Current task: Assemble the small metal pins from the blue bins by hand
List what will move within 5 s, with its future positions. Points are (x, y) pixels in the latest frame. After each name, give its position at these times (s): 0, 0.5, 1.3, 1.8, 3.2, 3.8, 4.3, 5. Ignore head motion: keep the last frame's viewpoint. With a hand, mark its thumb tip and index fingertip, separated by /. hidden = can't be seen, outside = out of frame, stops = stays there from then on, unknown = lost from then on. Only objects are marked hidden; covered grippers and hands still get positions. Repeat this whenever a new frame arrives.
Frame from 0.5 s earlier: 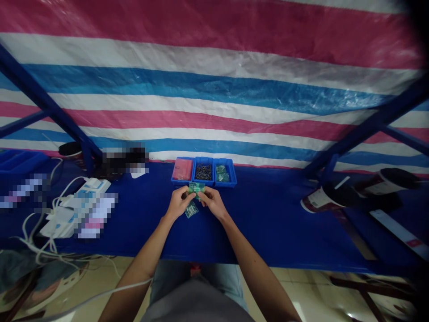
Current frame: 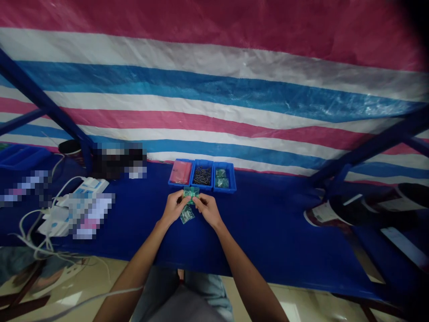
small green circuit board: (191, 192) (191, 193) (190, 192) (192, 193) (226, 167) (221, 172) stops
small green circuit board: (187, 216) (187, 216) (187, 216) (187, 216) (187, 216) (187, 216) (186, 214) (189, 198)
left hand: (191, 196)/(185, 203) (190, 197)/(187, 204) (189, 198)/(182, 206) (191, 198)/(187, 205) (187, 196)/(184, 207) (175, 188)/(178, 198) (177, 188)/(180, 197) (183, 192)/(183, 200)
right hand: (194, 198)/(197, 207) (193, 198)/(199, 206) (193, 198)/(200, 206) (194, 198)/(196, 207) (229, 168)/(234, 162) (220, 167)/(221, 169) (184, 213)/(193, 209) (187, 200)/(194, 201)

